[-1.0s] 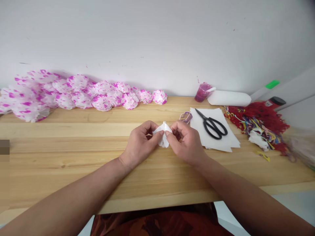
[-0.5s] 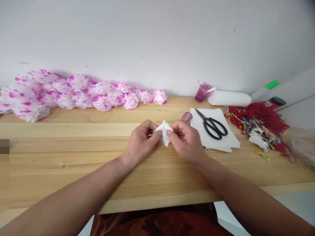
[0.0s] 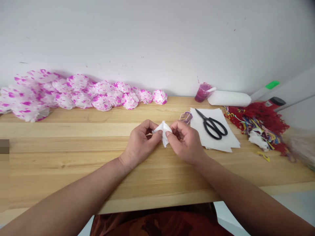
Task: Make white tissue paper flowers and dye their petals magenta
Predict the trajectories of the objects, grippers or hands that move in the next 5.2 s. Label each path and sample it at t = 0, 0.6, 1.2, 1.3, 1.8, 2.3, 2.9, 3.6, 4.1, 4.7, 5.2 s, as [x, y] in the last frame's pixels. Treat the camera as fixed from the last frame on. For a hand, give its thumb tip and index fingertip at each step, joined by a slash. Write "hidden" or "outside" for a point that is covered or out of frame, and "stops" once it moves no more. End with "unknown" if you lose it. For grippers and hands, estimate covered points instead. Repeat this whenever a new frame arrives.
right hand: [167, 134]/[171, 136] [168, 133]/[173, 137] [169, 132]/[173, 135] [168, 132]/[172, 135] [168, 134]/[173, 137] [168, 131]/[173, 135] [168, 132]/[172, 136] [167, 130]/[171, 134] [167, 132]/[171, 136] [166, 128]/[171, 134] [166, 127]/[171, 134]

